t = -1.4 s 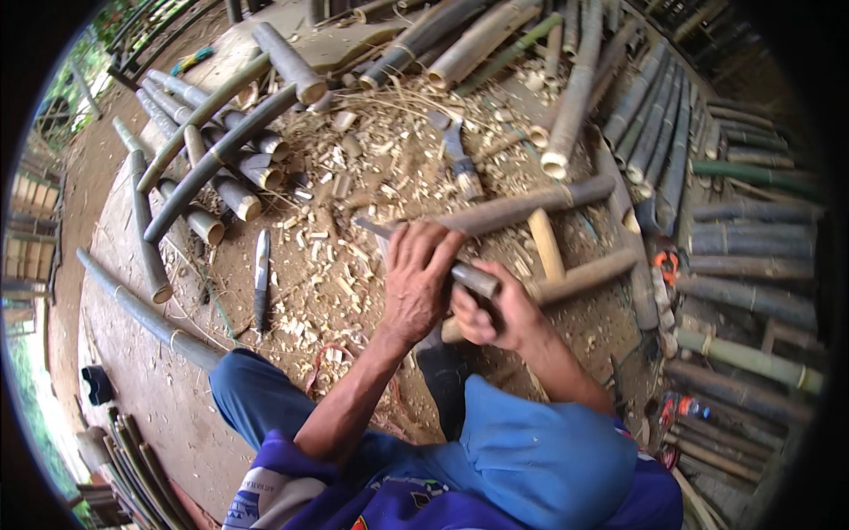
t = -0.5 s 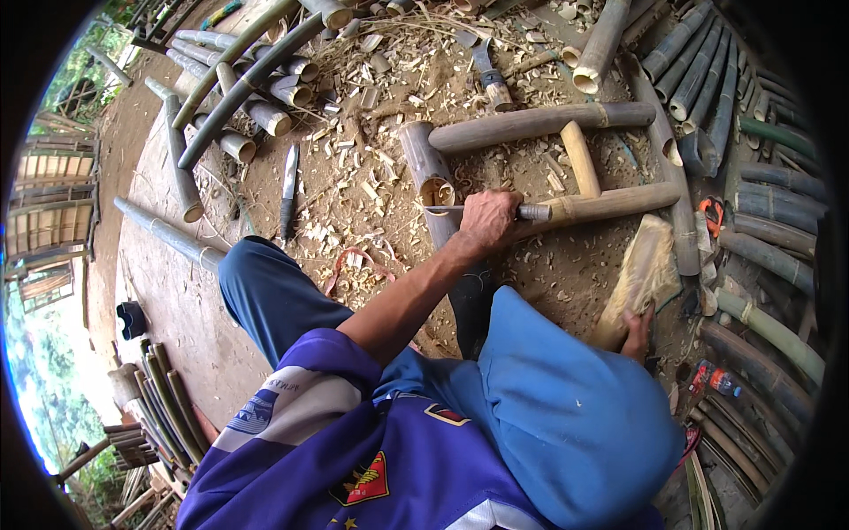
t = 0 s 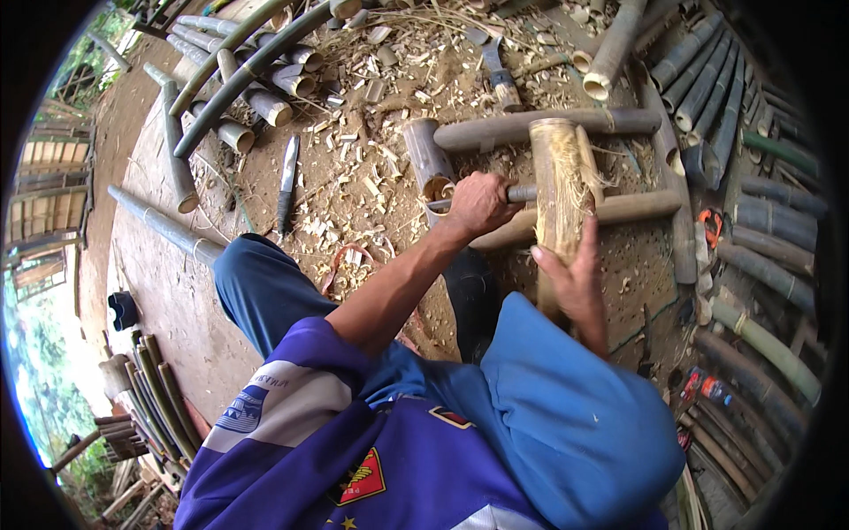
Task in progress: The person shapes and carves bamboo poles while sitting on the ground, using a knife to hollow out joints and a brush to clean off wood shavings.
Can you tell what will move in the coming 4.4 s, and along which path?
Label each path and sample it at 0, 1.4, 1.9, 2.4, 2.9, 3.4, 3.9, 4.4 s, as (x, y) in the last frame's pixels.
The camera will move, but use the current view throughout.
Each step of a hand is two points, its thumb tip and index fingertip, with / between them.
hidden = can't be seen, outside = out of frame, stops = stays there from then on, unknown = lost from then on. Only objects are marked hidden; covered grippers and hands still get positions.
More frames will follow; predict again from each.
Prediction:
metal chisel: (484, 197) (469, 154) (474, 186) (477, 219) (435, 198) (389, 178) hidden hidden
frayed wooden mallet club: (564, 215) (608, 126) (465, 144) (541, 160) (422, 196) (542, 147) (371, 176) (382, 162)
left hand: (520, 205)/(511, 198) (507, 157)/(509, 160) (479, 182)/(486, 171) (509, 229)/(501, 218) (458, 199)/(452, 178) (360, 147)/(370, 150) (377, 168)/(379, 155) (431, 155)/(429, 142)
right hand: (553, 252)/(595, 202) (570, 148)/(601, 84) (502, 192)/(494, 113) (535, 255)/(572, 150) (477, 247)/(443, 160) (523, 195)/(541, 83) (409, 181)/(322, 158) (425, 181)/(328, 159)

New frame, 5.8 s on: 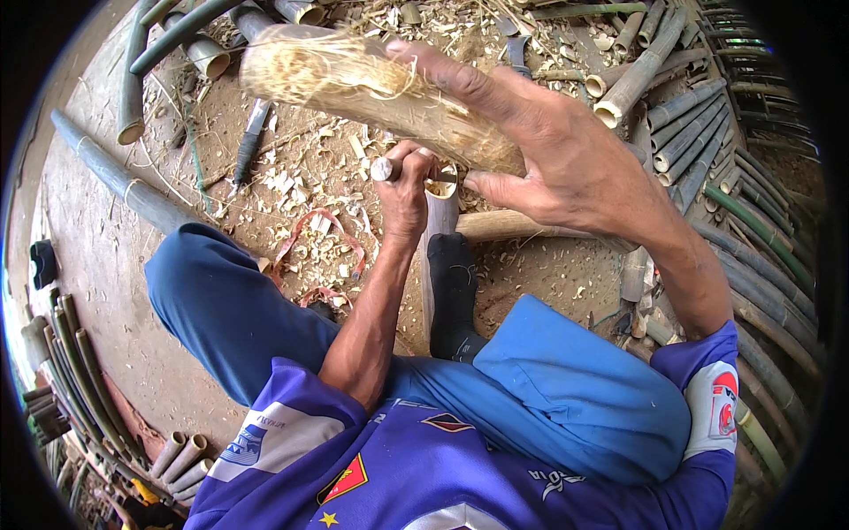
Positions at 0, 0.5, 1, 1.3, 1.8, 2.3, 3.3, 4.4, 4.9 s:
metal chisel: (397, 170) (396, 161) (396, 151) (395, 145) (380, 136) (366, 128) (331, 173) stops
frayed wooden mallet club: (405, 103) (361, 108) (452, 136) (461, 92) (438, 129) (560, 154) hidden hidden (515, 264)
long dark bamboo pole: (133, 189) (133, 189) (133, 189) (133, 189) (133, 189) (133, 189) (128, 197) (252, 186) hidden
left hand: (427, 155)/(433, 158) (449, 148)/(446, 135) (503, 166)/(489, 132) (410, 116)/(408, 133) (469, 129)/(462, 121) (393, 95)/(392, 107) (193, 210)/(189, 220) (303, 171)/(321, 159) unknown
right hand: (491, 166)/(414, 60) (483, 197)/(386, 97) (514, 193)/(473, 100) (527, 186)/(493, 61) (514, 185)/(446, 94) (554, 225)/(581, 164) (462, 243)/(464, 205) (573, 291)/(587, 270) (494, 228)/(504, 166)

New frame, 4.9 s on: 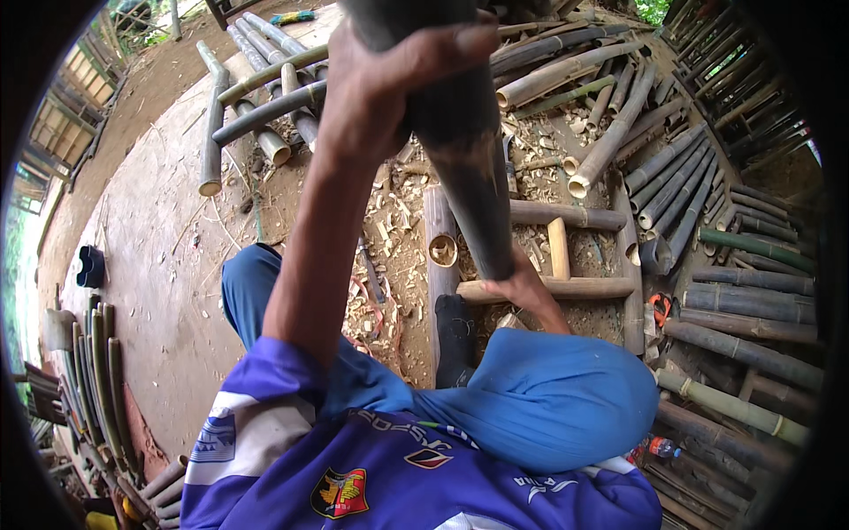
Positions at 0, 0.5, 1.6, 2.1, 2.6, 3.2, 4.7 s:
long dark bamboo pole: (444, 86) (546, 95) (657, 327) (570, 276) (629, 79) hidden (631, 105)
left hand: (493, 39)/(458, 4) (616, 116)/(585, 28) (592, 238)/(617, 163) (575, 258)/(606, 195) (422, 210)/(420, 156) (497, 233)/(494, 198) (449, 324)/(459, 249)
right hand: (483, 286)/(490, 240) (455, 260)/(452, 224) unknown

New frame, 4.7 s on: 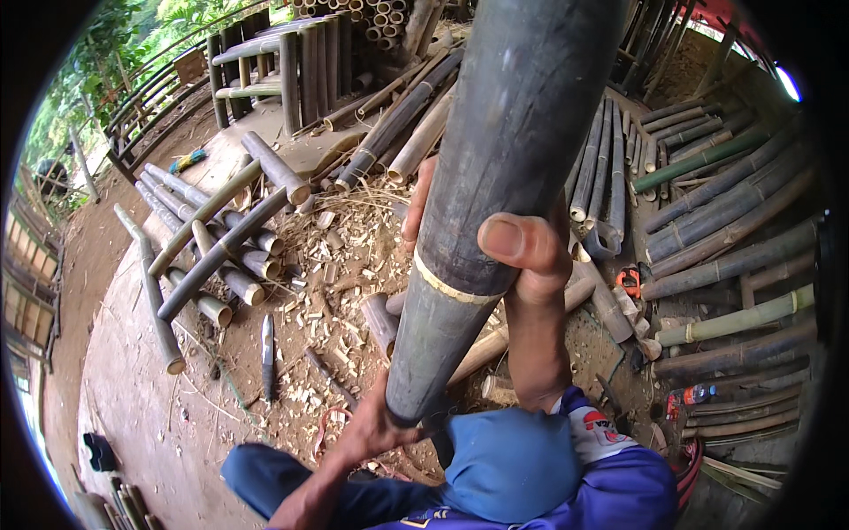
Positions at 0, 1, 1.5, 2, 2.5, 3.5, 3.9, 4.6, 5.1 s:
long dark bamboo pole: (497, 172) (441, 232) (400, 180) (400, 214) stops
curved carving knife with wrapped handle: (412, 236) (412, 236) (412, 236) (422, 402) (403, 394) (439, 394) (414, 405) (431, 374) (443, 353)
left hand: (428, 431)/(407, 363) (387, 371)/(359, 350) (338, 285)/(319, 264) (417, 446)/(397, 420) (382, 429)/(372, 420) (457, 421)/(428, 424) (423, 442)/(403, 437) (411, 353)/(407, 359) (469, 376)/(475, 344)
right hand: (491, 224)/(431, 166) (462, 190)/(447, 197) (425, 258)/(433, 249) (427, 377)/(417, 388) (411, 381)/(401, 394) (426, 375)/(428, 386) (407, 385)/(411, 395) (411, 345)/(395, 350) (460, 373)/(453, 370)

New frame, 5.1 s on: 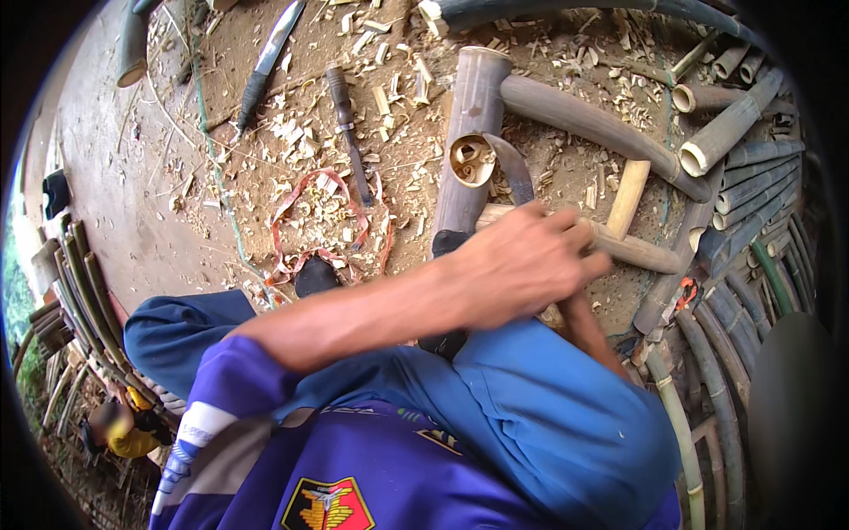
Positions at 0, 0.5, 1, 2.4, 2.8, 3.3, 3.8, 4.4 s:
curved carving knife with wrapped handle: (520, 192) (532, 148) (507, 154) (532, 197) (533, 113) (529, 240) (436, 247) (449, 246)
left hand: (539, 276)/(581, 251) (542, 157)/(587, 93) (522, 161)/(517, 75) (539, 235)/(590, 209) (515, 140)/(504, 61) (520, 246)/(553, 199) (374, 267)/(375, 231) (427, 278)/(404, 265)
right hand: (518, 231)/(511, 216) (556, 137)/(556, 116) (530, 145)/(525, 129) (533, 206)/(544, 186) (488, 116)/(487, 103) (492, 237)/(494, 203) (456, 210)/(429, 216) (460, 197)/(450, 220)

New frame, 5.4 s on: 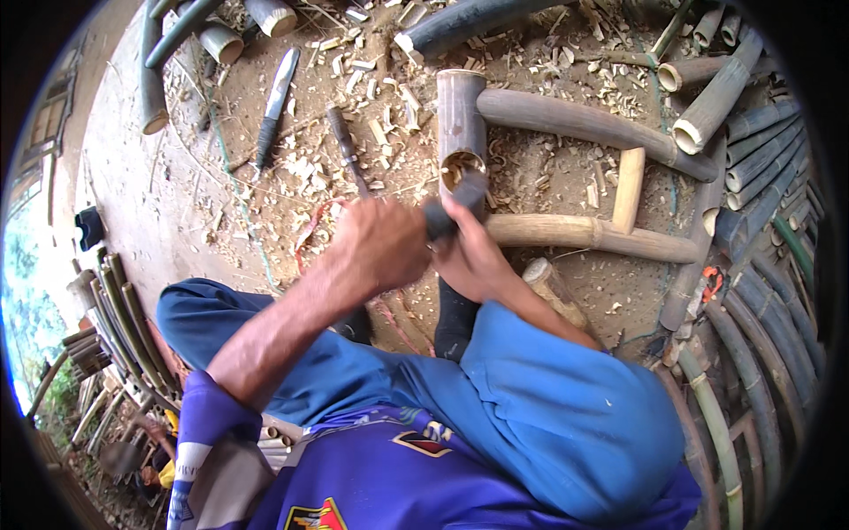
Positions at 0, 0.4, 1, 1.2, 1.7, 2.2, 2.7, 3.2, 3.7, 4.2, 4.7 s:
curved carving knife with wrapped handle: (444, 215) (509, 176) (523, 197) (517, 225) (504, 245) (527, 174) (523, 162) (537, 192) (512, 241) (510, 248) (507, 236)
left hand: (421, 253)/(402, 238) (539, 207)/(586, 163) (556, 215)/(569, 132) (541, 244)/(572, 173) (510, 247)/(550, 189) (399, 103)/(388, 111) (451, 145)/(422, 130) (441, 191)/(415, 175) (474, 214)/(453, 206) (473, 211)/(446, 204) (476, 201)/(451, 204)
right hand: (451, 198)/(430, 206) (525, 185)/(538, 165) (542, 209)/(535, 180) (528, 236)/(522, 208) (493, 241)/(488, 211) (536, 189)/(520, 157) (527, 164)/(506, 148) (530, 187)/(520, 167) (497, 218)/(489, 234) (495, 226)/(489, 241) (491, 214)/(485, 231)

